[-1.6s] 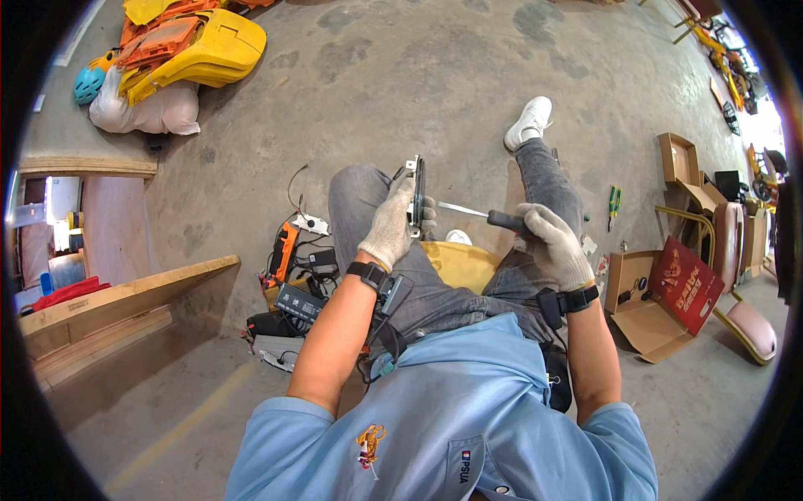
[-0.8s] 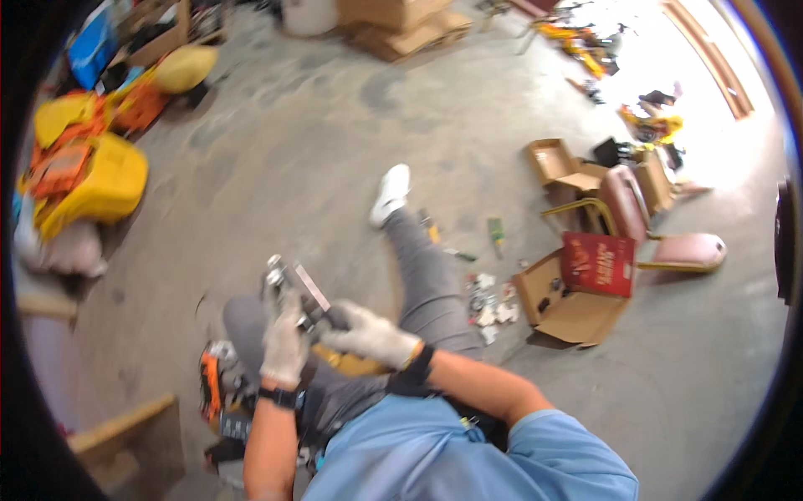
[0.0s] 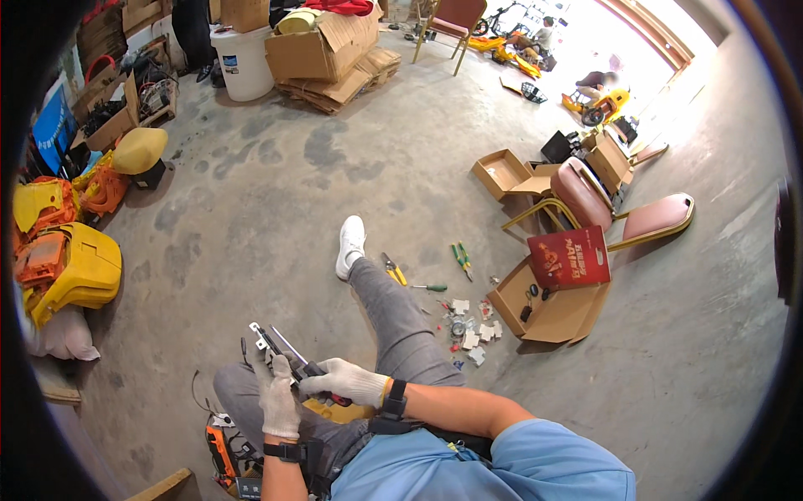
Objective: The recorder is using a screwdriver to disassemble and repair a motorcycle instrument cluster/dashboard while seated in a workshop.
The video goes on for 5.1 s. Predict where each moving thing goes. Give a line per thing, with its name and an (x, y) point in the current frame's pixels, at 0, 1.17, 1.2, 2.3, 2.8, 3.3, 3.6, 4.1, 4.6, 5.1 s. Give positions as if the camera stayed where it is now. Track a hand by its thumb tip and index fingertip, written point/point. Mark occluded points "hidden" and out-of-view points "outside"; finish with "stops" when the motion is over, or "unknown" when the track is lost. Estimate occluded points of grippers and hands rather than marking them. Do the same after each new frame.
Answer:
black instrument cluster with metal bracket: (272, 354) (273, 371) (273, 373) (281, 375) (284, 372) (282, 366) (275, 362) (288, 366) (293, 370) (313, 373)
screwdriver with black and red handle: (309, 366) (337, 342) (338, 340) (342, 309) (346, 307) (318, 338) (318, 356) (326, 347) (324, 346) (328, 333)
left hand: (277, 354)/(261, 339) (267, 361)/(273, 358) (265, 363)/(273, 359) (266, 369)/(275, 362) (263, 368)/(287, 359) (266, 365)/(283, 350) (269, 366)/(276, 347) (276, 362)/(276, 349) (290, 374)/(289, 358) (275, 370)/(301, 365)
right hand: (304, 387)/(312, 394) (331, 357)/(337, 362) (331, 353)/(337, 359) (334, 318)/(340, 324) (335, 318)/(335, 319) (311, 356)/(318, 359) (308, 374)/(316, 375) (316, 368)/(314, 362) (313, 364)/(309, 358) (327, 359)/(317, 347)

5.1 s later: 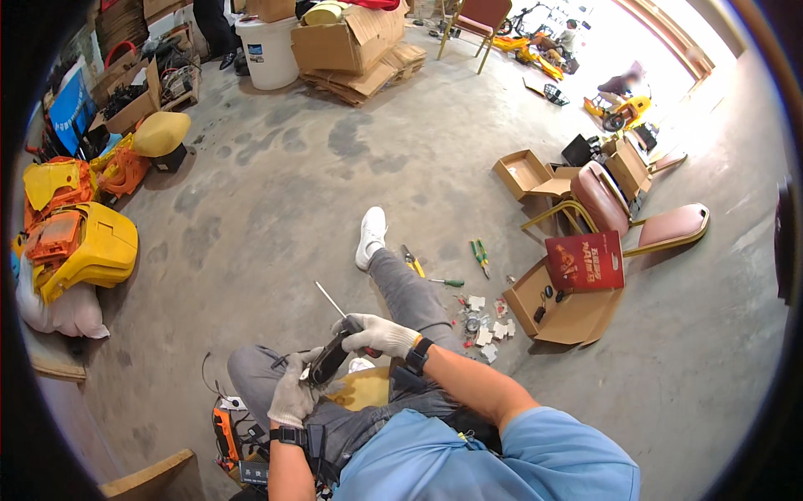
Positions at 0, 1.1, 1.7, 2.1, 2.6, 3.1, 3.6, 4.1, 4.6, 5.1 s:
black instrument cluster with metal bracket: (330, 358) (322, 348) (304, 351) stops
screwdriver with black and red handle: (348, 319) (359, 291) (366, 351) (364, 363) (362, 364) (361, 362) (361, 358) (359, 351) stops
left hand: (292, 354)/(318, 350) (304, 343)/(323, 336) (287, 344)/(310, 347) (287, 342)/(309, 343) (287, 343)/(300, 331) (289, 342)/(296, 329) (287, 343)/(304, 337) stops
right hand: (345, 345)/(335, 333) (346, 313)/(347, 300) (391, 364)/(378, 341) (390, 360)/(380, 353) (386, 358)/(377, 356) (384, 363)/(378, 352) (389, 347)/(382, 336) (388, 340)/(379, 332) (387, 332)/(379, 332) (387, 330)/(379, 334)

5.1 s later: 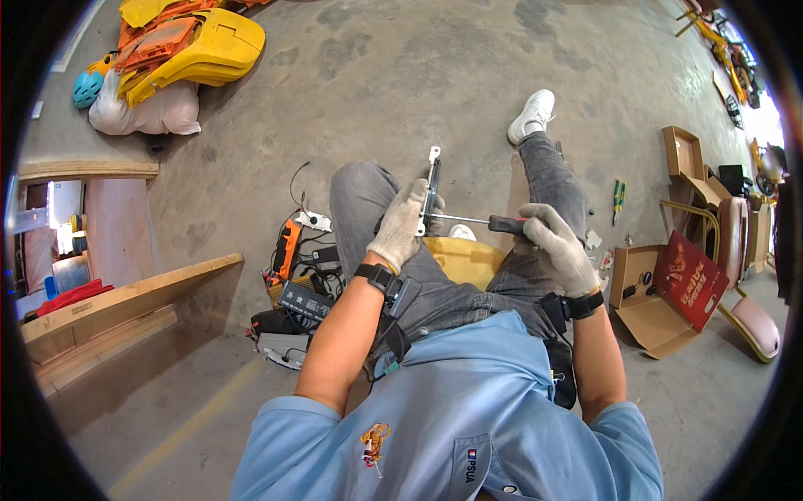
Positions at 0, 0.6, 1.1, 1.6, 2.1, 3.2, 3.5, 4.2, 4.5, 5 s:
black instrument cluster with metal bracket: (429, 193) (429, 193) (429, 192) (431, 193) (432, 192) (432, 193) (430, 191) (433, 190) (441, 170) (444, 157)
screwdriver with black and red handle: (492, 223) (492, 224) (492, 225) (493, 225) (495, 225) (506, 223) (510, 221) (516, 219) (537, 192) (539, 193)
left hand: (422, 179)/(432, 176) (423, 182)/(429, 172) (422, 181)/(429, 172) (422, 178)/(437, 191) (425, 180)/(435, 178) (421, 179)/(436, 182) (417, 176)/(436, 177) (420, 176)/(438, 179) (432, 158)/(442, 159) (436, 143)/(444, 146)
right hand: (534, 216)/(520, 216) (530, 220)/(516, 224) (530, 220)/(518, 220) (531, 216)/(520, 217) (530, 215)/(521, 212) (546, 217)/(532, 212) (552, 216)/(537, 214) (557, 214)/(543, 213) (573, 202)/(554, 204) (575, 207)/(555, 207)

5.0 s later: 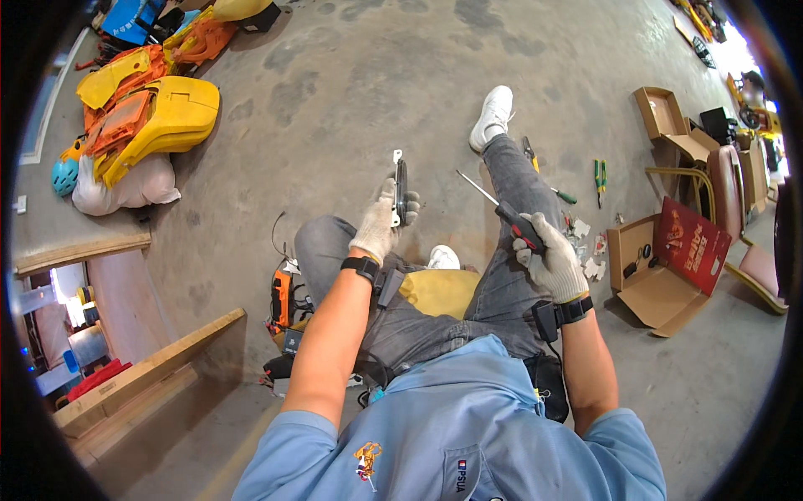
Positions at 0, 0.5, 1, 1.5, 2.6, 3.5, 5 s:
black instrument cluster with metal bracket: (400, 190) (396, 217) (396, 233) (395, 237) (392, 247) (402, 236) (404, 235)
screwdriver with black and red handle: (501, 208) (477, 230) (462, 245) (462, 248) (461, 256) (469, 241) (473, 240)
left hand: (388, 180)/(399, 178) (376, 206)/(399, 207) (379, 223)/(396, 209) (380, 226)/(397, 211) (381, 237)/(395, 218) (391, 225)/(407, 219) (393, 225)/(404, 211)
right hand: (541, 214)/(521, 218) (519, 229)/(502, 226) (494, 249)/(484, 239) (496, 248)/(484, 242) (489, 263)/(484, 248) (508, 233)/(497, 230) (513, 229)/(503, 222)

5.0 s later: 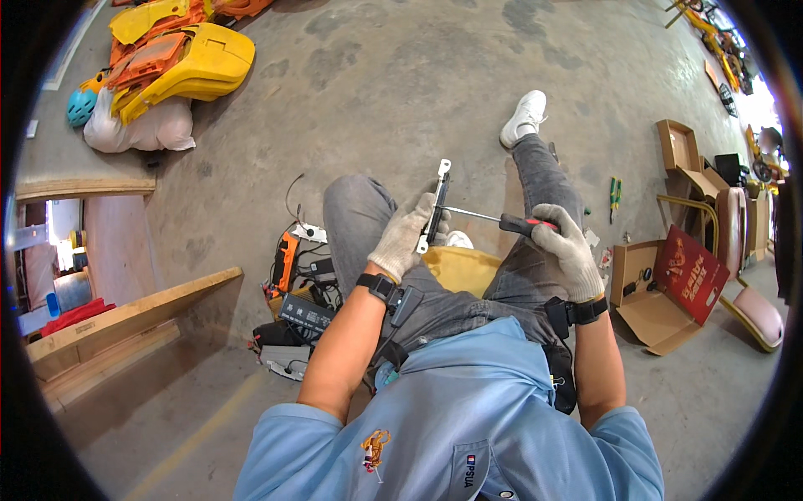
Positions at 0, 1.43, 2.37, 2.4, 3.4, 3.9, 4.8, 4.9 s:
black instrument cluster with metal bracket: (435, 207) (437, 208) (435, 207) (435, 208) (429, 202) (433, 202) (420, 200) (421, 200)
screwdriver with black and red handle: (503, 222) (505, 218) (503, 220) (502, 220) (509, 227) (510, 227) (522, 207) (530, 203)
left hand: (430, 193)/(437, 185) (429, 193)/(437, 187) (429, 193)/(435, 184) (429, 193)/(435, 184) (413, 187)/(435, 191) (419, 189)/(439, 195) (405, 187)/(426, 187) (406, 186)/(427, 188)
right hand: (545, 216)/(534, 210) (544, 216)/(532, 210) (544, 217)/(531, 212) (542, 216)/(531, 212) (545, 221)/(534, 222) (545, 224)/(536, 222) (564, 209)/(546, 210) (571, 207)/(549, 209)

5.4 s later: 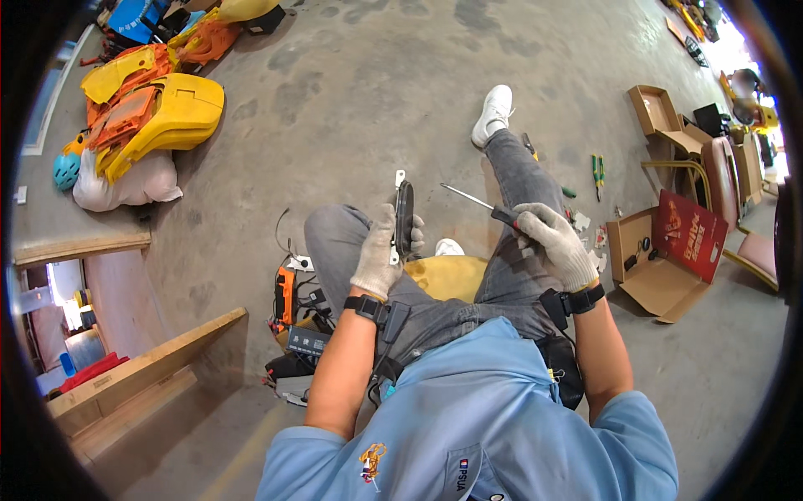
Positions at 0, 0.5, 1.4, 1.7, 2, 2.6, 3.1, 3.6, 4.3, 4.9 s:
black instrument cluster with metal bracket: (403, 217) (409, 212) (450, 231) (455, 234) (452, 237) (438, 220) (421, 216) (409, 226) (411, 226) (418, 221)
screwdriver with black and red handle: (494, 210) (504, 197) (537, 186) (532, 186) (534, 188) (518, 190) (491, 230) (478, 217) stops
left hand: (381, 205)/(408, 209) (390, 202)/(415, 202) (436, 221)/(464, 199) (442, 225)/(475, 207) (437, 226)/(474, 207) (426, 210)/(458, 199) (401, 200)/(431, 211) (390, 210)/(415, 212) (398, 212)/(417, 215) (423, 223)/(416, 199)
right hand: (525, 215)/(515, 213) (539, 202)/(526, 205) (584, 200)/(560, 200) (578, 197)/(556, 198) (577, 200)/(558, 203) (563, 203)/(543, 198) (526, 234)/(515, 228) (514, 220)/(501, 218) (511, 225)/(501, 220) (518, 211)/(509, 229)

